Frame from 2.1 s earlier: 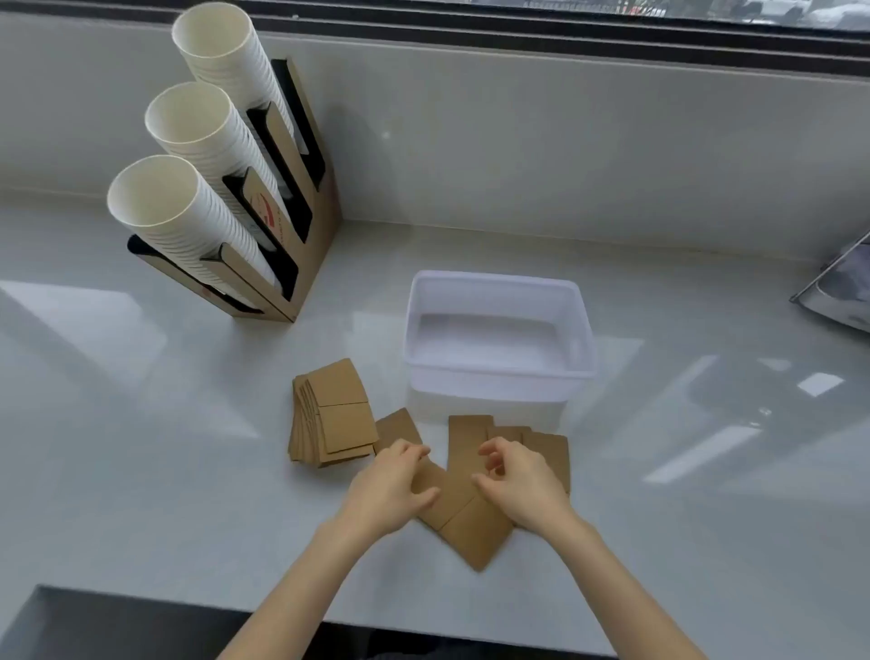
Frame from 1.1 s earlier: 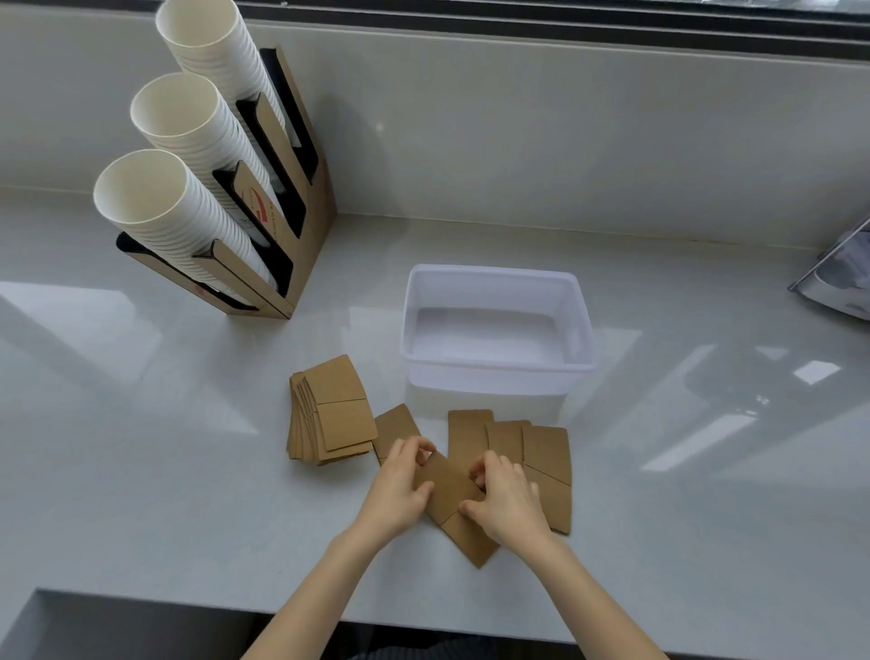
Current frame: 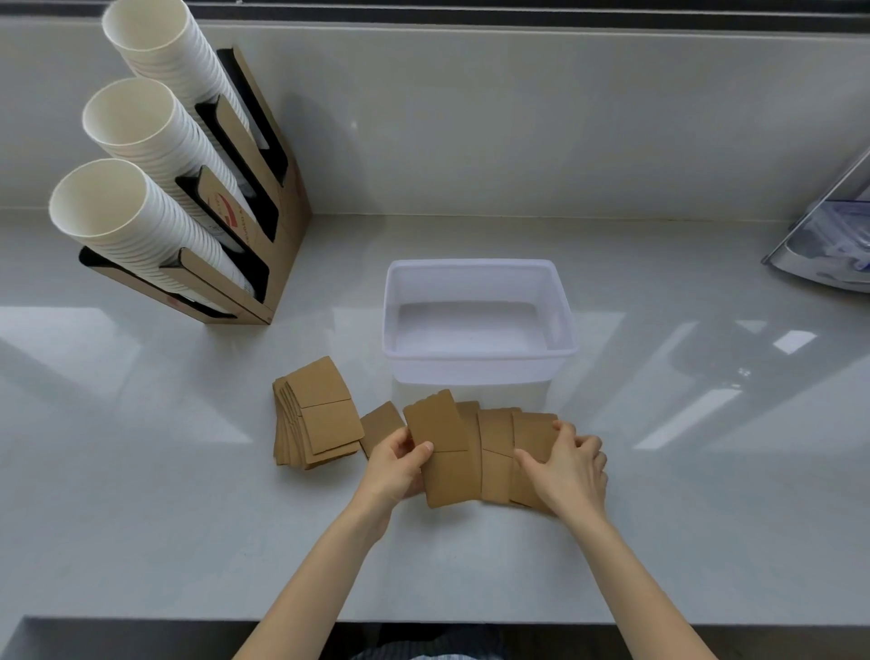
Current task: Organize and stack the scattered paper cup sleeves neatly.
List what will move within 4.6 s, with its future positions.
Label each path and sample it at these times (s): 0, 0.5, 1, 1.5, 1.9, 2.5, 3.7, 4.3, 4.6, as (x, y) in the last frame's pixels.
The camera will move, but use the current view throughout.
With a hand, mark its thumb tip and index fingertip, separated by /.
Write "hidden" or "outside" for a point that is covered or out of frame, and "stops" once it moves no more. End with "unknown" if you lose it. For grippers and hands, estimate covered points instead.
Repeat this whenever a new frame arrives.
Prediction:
brown cup sleeve: (443, 449) (441, 451) (444, 453) (424, 455) hidden hidden hidden hidden hidden
brown cup sleeve: (536, 456) (535, 455) (525, 449) (459, 448) (445, 456) (427, 458) (408, 463) hidden hidden
brown cup sleeve: (496, 455) (496, 455) (496, 455) (496, 455) (496, 455) (490, 462) (445, 458) (414, 465) (398, 462)
left hand: (429, 440)/(435, 423) (427, 439)/(432, 426) (419, 440)/(435, 430) (418, 434)/(437, 425) (429, 435)/(443, 429) (415, 443)/(423, 431) (407, 446)/(419, 432) (414, 444)/(417, 429) (401, 443)/(404, 428)
right hand: (519, 446)/(559, 425) (511, 460)/(567, 442) (537, 429)/(541, 412) (475, 432)/(478, 418) (459, 438)/(468, 428) (483, 458)/(522, 433) (474, 431)/(462, 422) (462, 435)/(459, 432) (454, 452)/(457, 421)

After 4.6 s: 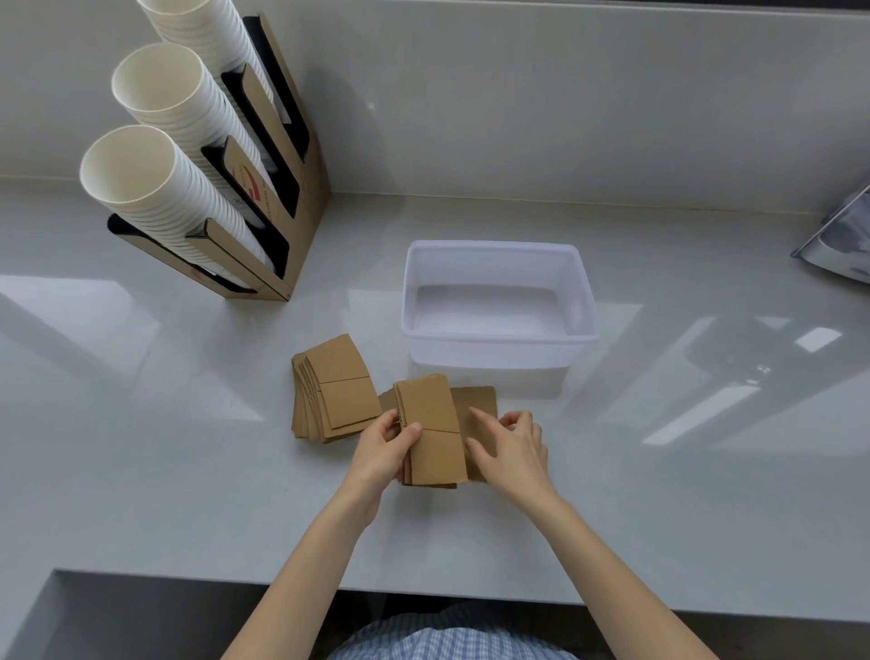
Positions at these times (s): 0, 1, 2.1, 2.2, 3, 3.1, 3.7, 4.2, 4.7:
brown cup sleeve: (476, 426) (490, 442) (419, 463) (413, 459) (299, 454) (284, 459) (285, 462) (333, 451) hidden
brown cup sleeve: (387, 400) (387, 400) (387, 400) (387, 400) (408, 421) (405, 422) (416, 422) (435, 399) (419, 428)
left hand: (418, 421)/(422, 407) (416, 427)/(418, 412) (423, 427)/(424, 412) (415, 427)/(417, 411) (352, 421)/(355, 406) (346, 422)/(350, 409) (347, 420)/(349, 407) (375, 415)/(380, 402) (401, 413)/(407, 397)
right hand: (471, 433)/(474, 403) (485, 439)/(528, 421) (458, 419)/(459, 423) (465, 417)/(458, 420) (397, 442)/(435, 417) (394, 444)/(438, 416) (439, 416)/(427, 414) (461, 401)/(441, 401) (437, 428)/(436, 421)

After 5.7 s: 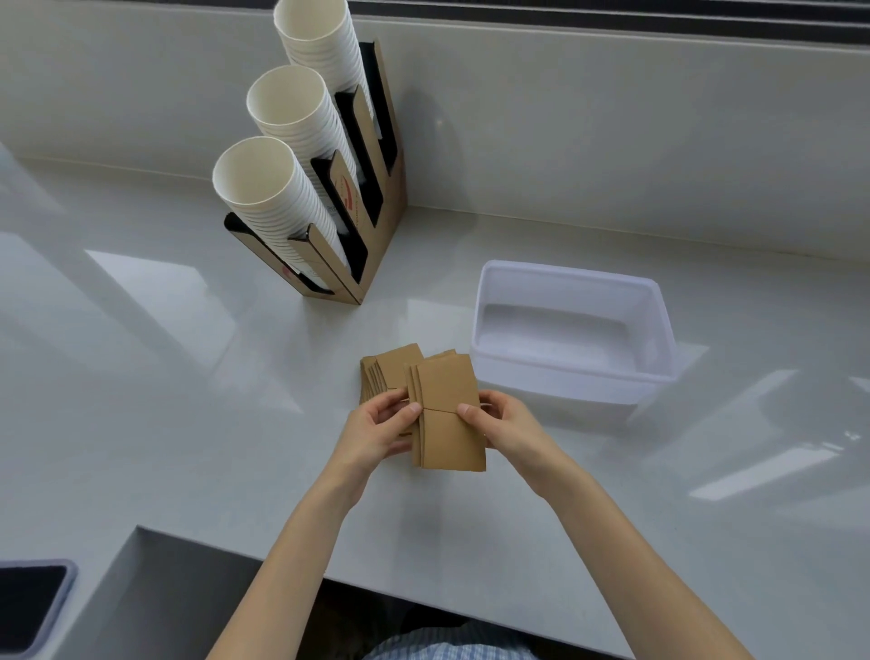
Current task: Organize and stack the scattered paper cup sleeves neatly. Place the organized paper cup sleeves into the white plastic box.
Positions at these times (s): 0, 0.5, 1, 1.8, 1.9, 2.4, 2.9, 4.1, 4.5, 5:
stack of brown cup sleeves: (390, 378) (390, 378) (395, 394) (407, 391) (407, 396) (427, 398) (473, 411) (555, 424) (540, 421) (542, 421)
brown cup sleeve: (451, 412) (426, 384) (414, 384) hidden hidden hidden hidden hidden hidden hidden
left hand: (417, 403)/(420, 386) (357, 380)/(358, 367) (382, 377)/(362, 364) (405, 373)/(402, 380) (408, 376)/(404, 381) (431, 387)/(415, 368) (487, 420)/(448, 368) (544, 449)/(546, 378) (512, 454)/(508, 370) (526, 450)/(519, 394)
right hand: (458, 403)/(454, 396) (433, 373)/(436, 369) (422, 376)/(435, 378) (411, 376)/(420, 390) (412, 380)/(419, 395) (435, 384)/(440, 383) (483, 411)/(489, 392) (550, 457)/(572, 403) (547, 456)/(569, 407) (548, 455)/(578, 396)

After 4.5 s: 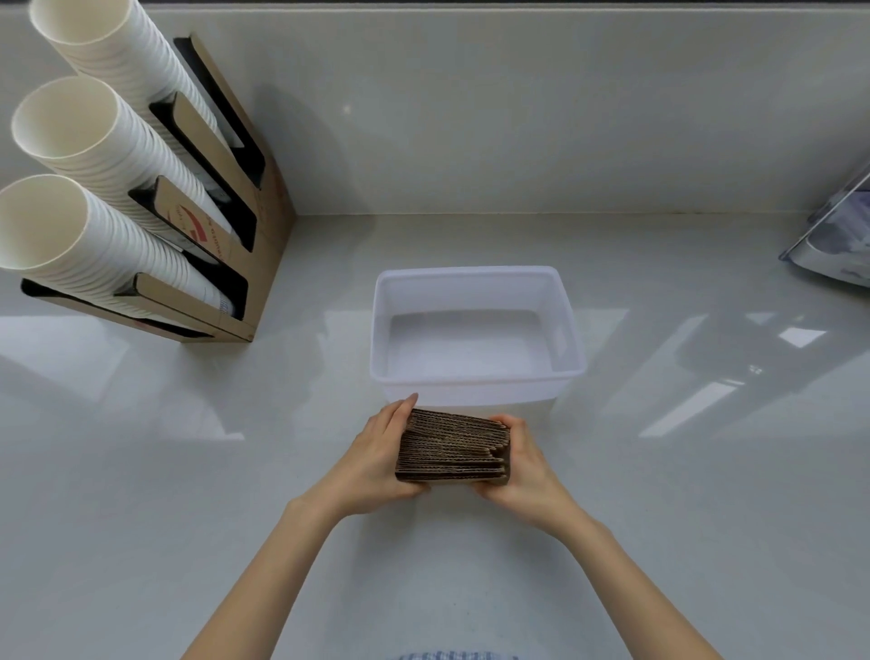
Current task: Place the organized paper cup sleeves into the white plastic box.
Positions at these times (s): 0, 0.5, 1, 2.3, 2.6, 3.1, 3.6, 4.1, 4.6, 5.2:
stack of brown cup sleeves: (453, 446) (453, 448) (460, 442) (461, 448) (462, 444) (463, 448) (461, 451) (458, 418) (446, 374) (460, 347)
left hand: (430, 485)/(417, 393) (441, 483)/(427, 420) (462, 478)/(407, 398) (474, 487)/(416, 400) (460, 481)/(424, 393) (457, 483)/(440, 422) (440, 490)/(434, 422) (435, 432)/(430, 387) (417, 373)/(421, 343) (432, 327)/(435, 306)
right hand: (467, 481)/(486, 418) (470, 477)/(493, 405) (456, 478)/(505, 399) (499, 417)/(493, 403) (491, 418)/(492, 404) (482, 481)/(487, 413) (486, 489)/(492, 419) (486, 439)/(501, 367) (474, 388)/(484, 323) (439, 329)/(440, 308)

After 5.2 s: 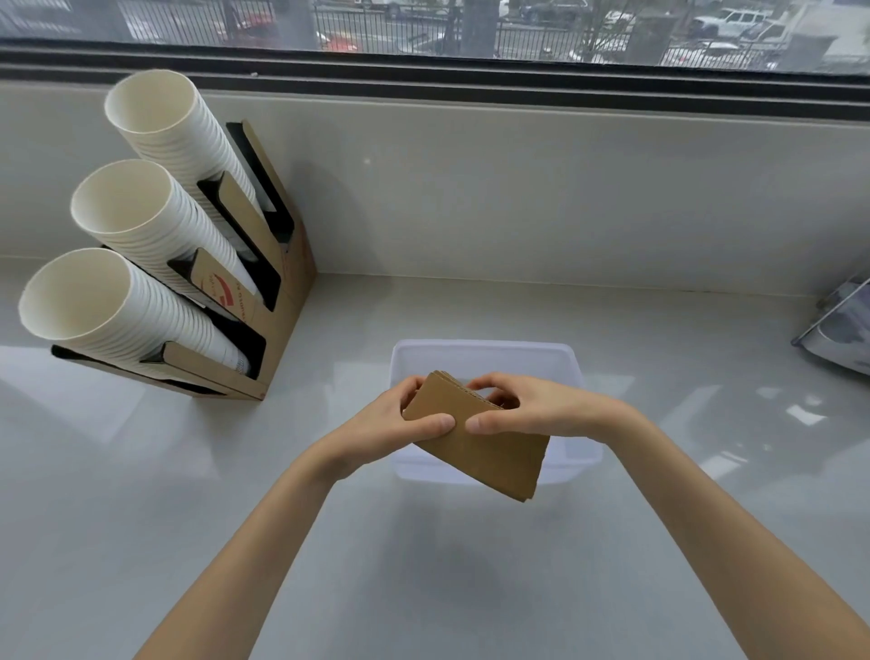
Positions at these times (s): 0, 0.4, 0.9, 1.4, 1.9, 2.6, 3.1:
stack of brown cup sleeves: (478, 435) (466, 418) (472, 376) (452, 404) (430, 405) (418, 409) (416, 408)
left hand: (453, 419)/(453, 388) (449, 381)/(444, 370) (377, 366)/(377, 359) (385, 381)/(389, 379) stops
right hand: (458, 417)/(458, 389) (452, 400)/(460, 399) (470, 354)/(463, 372) (442, 376)/(449, 399) (424, 379)/(434, 400) (406, 388)/(422, 407) (419, 385)/(427, 398)

